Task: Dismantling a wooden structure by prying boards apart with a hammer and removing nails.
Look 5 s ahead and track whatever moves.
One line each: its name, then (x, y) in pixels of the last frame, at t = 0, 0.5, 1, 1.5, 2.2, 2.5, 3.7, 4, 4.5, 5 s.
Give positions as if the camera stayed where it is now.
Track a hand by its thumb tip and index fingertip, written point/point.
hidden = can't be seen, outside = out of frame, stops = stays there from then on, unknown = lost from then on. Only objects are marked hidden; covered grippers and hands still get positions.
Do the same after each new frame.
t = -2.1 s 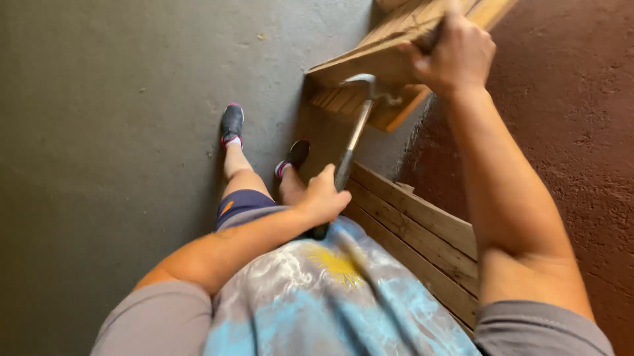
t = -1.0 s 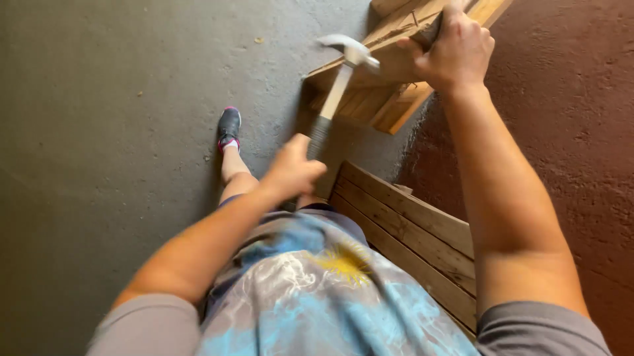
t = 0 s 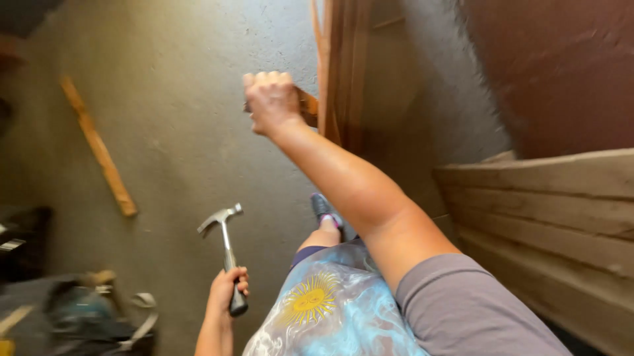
claw hammer with black grip: (230, 257) (220, 285) (218, 228) (206, 61) outside outside outside outside outside outside
partly dismantled wooden pallet: (342, 49) (344, 76) (340, 25) outside outside outside outside outside outside outside
left hand: (245, 268)/(240, 271) (231, 295)/(225, 300) (227, 237)/(226, 240) (219, 74)/(216, 75) outside outside outside outside outside outside
right hand: (258, 116)/(256, 90) (245, 114)/(239, 92) (250, 122)/(252, 101) (263, 120)/(276, 95) (276, 122)/(279, 106) (279, 124)/(276, 98) (288, 107)/(283, 96) (282, 116)/(280, 94) (283, 115)/(279, 91) (272, 101)/(265, 91)

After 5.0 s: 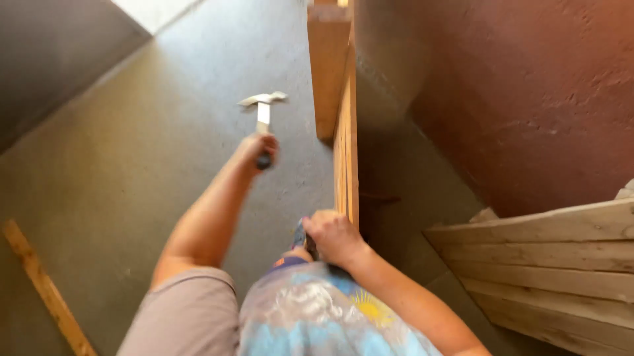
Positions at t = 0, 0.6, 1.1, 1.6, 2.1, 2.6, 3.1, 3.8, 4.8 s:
claw hammer with black grip: (263, 129) (311, 104) (279, 123) (160, 129) (218, 138) (324, 104) (264, 136) (315, 114) (212, 127)
partly dismantled wooden pallet: (344, 109) (345, 104) (343, 118) (345, 116) (352, 120) (339, 100) (337, 108) (349, 108) (349, 117)
left hand: (273, 139)/(268, 140) (321, 135)/(320, 139) (299, 141)/(296, 138) (203, 123)/(192, 127) (235, 142)/(230, 145) (326, 137)/(325, 144) (291, 152)/(287, 144) (313, 121)/(312, 127) (230, 140)/(224, 142)
right hand: (312, 236)/(305, 228) (312, 238)/(308, 230) (318, 246)/(310, 231) (325, 237)/(315, 232) (330, 248)/(328, 228) (324, 248)/(337, 239) (323, 245)/(330, 236) (321, 240)/(325, 231) (317, 245)/(319, 233)

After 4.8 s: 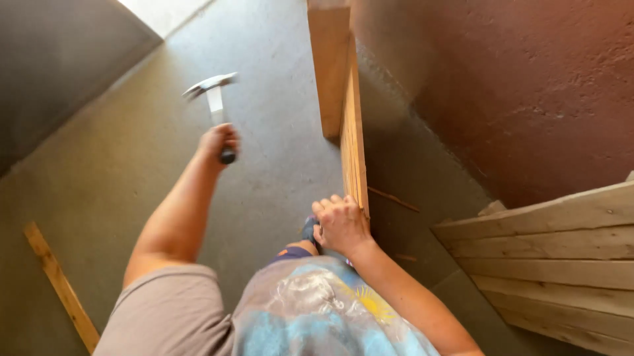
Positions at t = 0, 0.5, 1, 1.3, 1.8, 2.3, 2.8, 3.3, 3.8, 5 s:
claw hammer with black grip: (218, 119) (306, 98) (272, 114) (283, 111) (254, 188) (291, 190) (450, 199) (389, 227) (374, 214) (380, 206)
partly dismantled wooden pallet: (349, 104) (346, 105) (345, 103) (350, 102) (343, 160) (309, 174) (307, 162) (338, 159) (346, 161) (353, 162)
left hand: (235, 132)/(229, 133) (315, 120)/(308, 128) (295, 129)/(298, 127) (297, 142)/(293, 143) (273, 226)/(265, 220) (306, 242)/(303, 223) (331, 217)/(321, 201) (328, 206)/(315, 208) (324, 206)/(312, 209) (325, 208)/(315, 213)
right hand: (318, 231)/(320, 219) (315, 230)/(315, 218) (316, 231)/(315, 220) (319, 229)/(320, 214) (343, 196)/(338, 196) (318, 222)/(312, 209) (431, 231)/(435, 226) (409, 255)/(407, 240) (392, 234)/(390, 225) (409, 214)/(417, 214)

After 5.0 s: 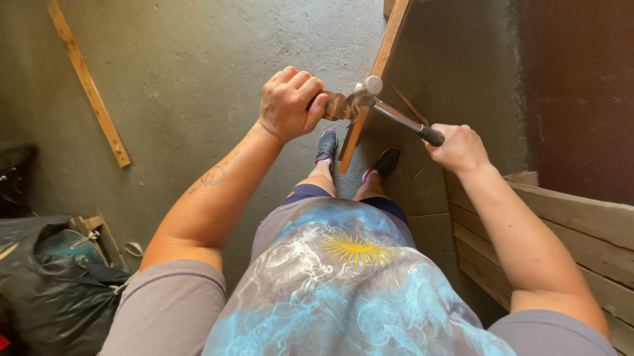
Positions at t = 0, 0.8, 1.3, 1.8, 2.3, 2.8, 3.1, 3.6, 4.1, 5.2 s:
claw hammer with black grip: (401, 120) (398, 104) outside outside outside outside outside outside outside outside
partly dismantled wooden pallet: (388, 44) outside outside outside outside outside outside outside outside outside
left hand: (326, 95)/(314, 96) (307, 80)/(300, 86) (311, 78)/(304, 83) (308, 87)/(298, 90) (309, 83)/(300, 88) (312, 96)/(309, 111) (307, 96)/(305, 110) (300, 100)/(299, 109) outside outside
right hand: (428, 142)/(437, 145) (385, 131)/(396, 136) (499, 35)/(509, 48) outside outside outside outside outside outside outside

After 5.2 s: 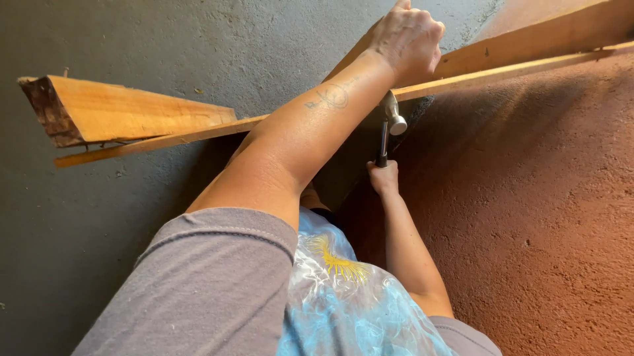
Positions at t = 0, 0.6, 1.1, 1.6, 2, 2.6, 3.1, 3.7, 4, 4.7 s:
claw hammer with black grip: (384, 141) (381, 147) (385, 145) (384, 149) (385, 149) (385, 149) (384, 152) (366, 141) (350, 133) (470, 150)
partly dismantled wooden pallet: (401, 92) (406, 87) (407, 94) (406, 97) (406, 97) (405, 97) (404, 97) (373, 99) (364, 104) (402, 104)
left hand: (437, 43)/(422, 52) (419, 46)/(422, 49) (446, 34)/(428, 46) (441, 42)/(423, 55) (442, 40)/(424, 53) (443, 39)/(425, 52) (441, 38)/(424, 52) (430, 34)/(405, 44) (422, 25)/(393, 41) (390, 100)/(384, 52)
right hand: (370, 164)/(375, 170) (359, 165)/(365, 174) (365, 168)/(374, 174) (367, 174)/(375, 179) (369, 176)/(374, 181) (369, 177)/(375, 182) (368, 177)/(375, 182) (356, 154)/(366, 159) (345, 154)/(352, 162) (432, 156)/(430, 171)

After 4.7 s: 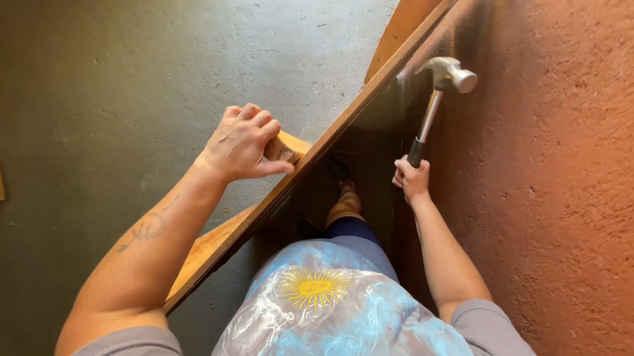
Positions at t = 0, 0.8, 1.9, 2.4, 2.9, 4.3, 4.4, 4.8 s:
claw hammer with black grip: (422, 133) (428, 117) (401, 13) outside outside outside stops
partly dismantled wooden pallet: (307, 160) (250, 163) (223, 127) (230, 65) (254, 59) (258, 78) (259, 76) (258, 70)
left hand: (294, 166)/(266, 139) (238, 166)/(209, 148) (216, 145)/(185, 138) (217, 101)/(201, 115) (206, 103)/(193, 106) (204, 124)/(195, 127) (205, 122)/(196, 126) (207, 112)/(198, 117)
right hand: (395, 160)/(401, 173) (424, 142)/(436, 150) (405, 55)/(417, 58) outside outside outside/(360, 8) stops

